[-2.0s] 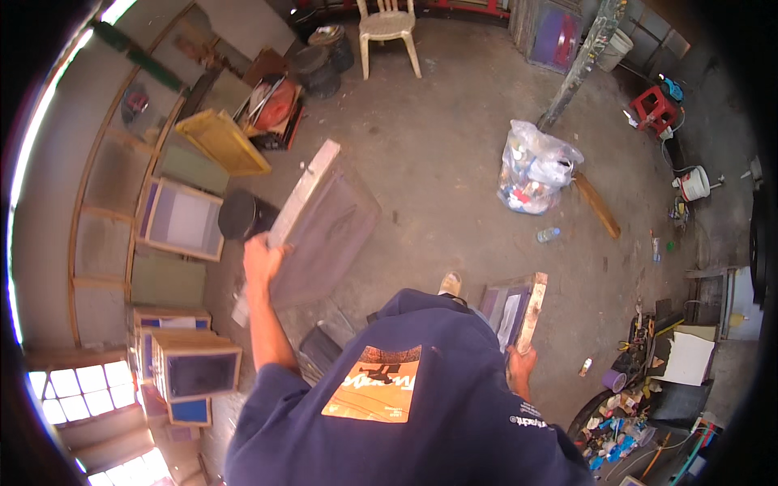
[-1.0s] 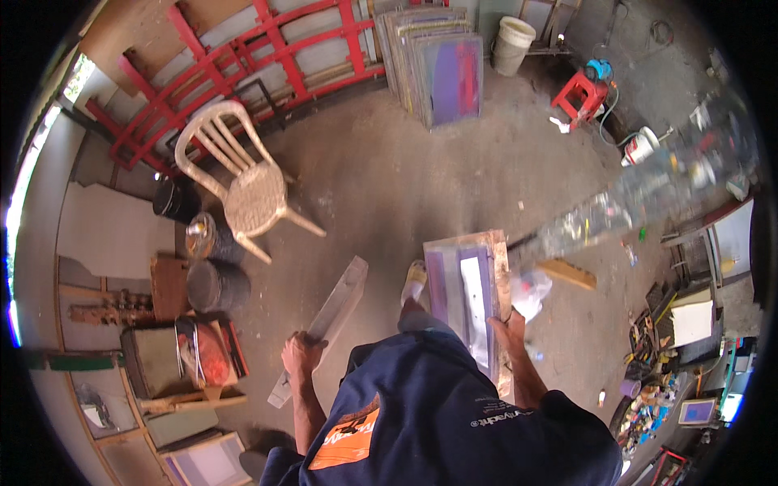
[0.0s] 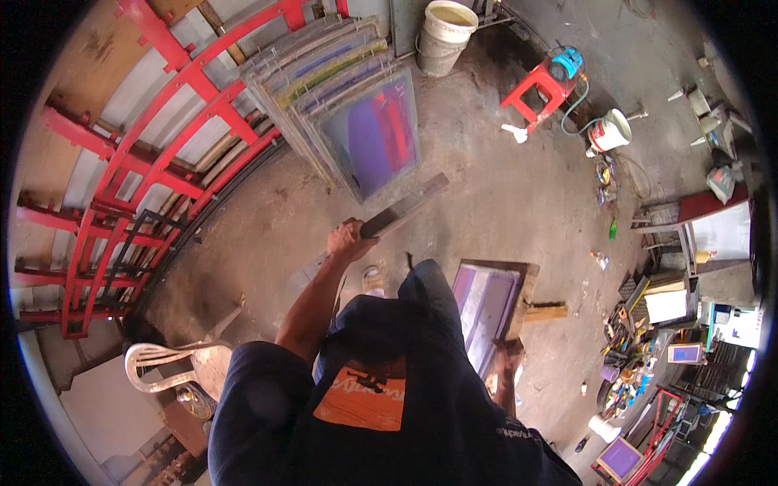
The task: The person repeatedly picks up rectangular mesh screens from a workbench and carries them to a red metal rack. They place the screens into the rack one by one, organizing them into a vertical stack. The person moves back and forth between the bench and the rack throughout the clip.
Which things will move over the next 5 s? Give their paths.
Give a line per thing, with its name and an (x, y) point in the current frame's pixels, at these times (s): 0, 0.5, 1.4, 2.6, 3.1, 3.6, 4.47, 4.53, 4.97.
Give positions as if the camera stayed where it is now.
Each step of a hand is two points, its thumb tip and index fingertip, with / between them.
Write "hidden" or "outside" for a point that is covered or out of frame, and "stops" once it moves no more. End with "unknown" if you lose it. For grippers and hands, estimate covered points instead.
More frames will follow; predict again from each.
grey-mauve mesh screen: (372, 231) (409, 149) (386, 113) hidden hidden hidden hidden hidden hidden
purple screen with white patch: (489, 316) (507, 255) (479, 184) (392, 144) hidden hidden hidden hidden hidden
left hand: (377, 243)/(364, 230) (412, 152)/(402, 145) (368, 108)/(358, 103) (453, 379)/(457, 378) (410, 416)/(412, 410) (465, 379)/(464, 369) outside outside (518, 479)/(517, 474)
right hand: (502, 351)/(506, 340) (529, 260)/(537, 256) (510, 169)/(511, 158) (386, 122)/(382, 114) (315, 360)/(314, 354) (301, 413)/(294, 408) (377, 482)/(375, 483) (380, 485)/(378, 485) outside

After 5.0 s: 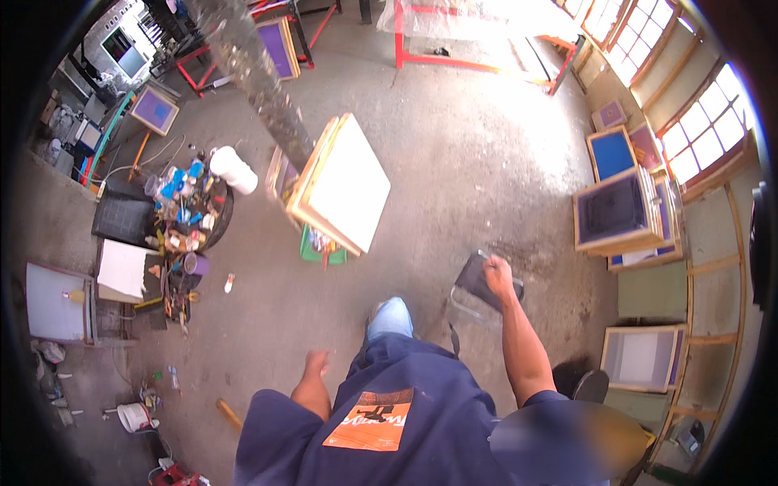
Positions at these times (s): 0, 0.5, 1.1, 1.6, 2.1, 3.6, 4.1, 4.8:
left hand: (327, 351)/(326, 357) (375, 158)/(370, 158) (359, 117)/(359, 126) (307, 97)/(308, 104) (267, 104)/(271, 107) (171, 119)/(176, 119) (128, 100)/(128, 103) (144, 99)/(142, 101)
right hand: (488, 265)/(487, 267) (501, 293)/(505, 295) (468, 57)/(466, 60) (398, 59)/(400, 60) (316, 51)/(318, 53) (176, 73)/(177, 75) (156, 83)/(157, 84) (139, 97)/(137, 99)

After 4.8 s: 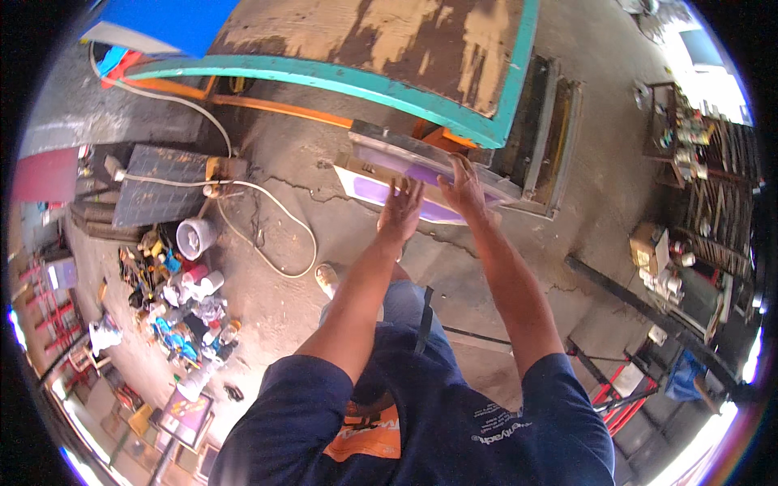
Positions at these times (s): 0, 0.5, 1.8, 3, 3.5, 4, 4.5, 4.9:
wooden-framed purple screen with blue patch: (395, 197) (389, 236) (283, 437) (280, 472) (266, 481) (227, 481) (183, 460) (145, 432)
grey mesh screen with purple patch: (428, 164) (407, 195) (231, 402) (219, 451) (215, 460) (196, 455) (171, 441) (148, 426)
left hand: (414, 210)/(420, 184) (385, 257)/(384, 252) (271, 469)/(284, 465) outside outside outside (176, 470)/(181, 471) (139, 442)/(141, 443)
right hand: (440, 180)/(452, 156) (434, 178)/(448, 153) (224, 399)/(213, 386) (218, 453)/(212, 446) (213, 461)/(208, 454) (200, 458)/(197, 453) (174, 444)/(173, 441) (151, 430)/(150, 427)

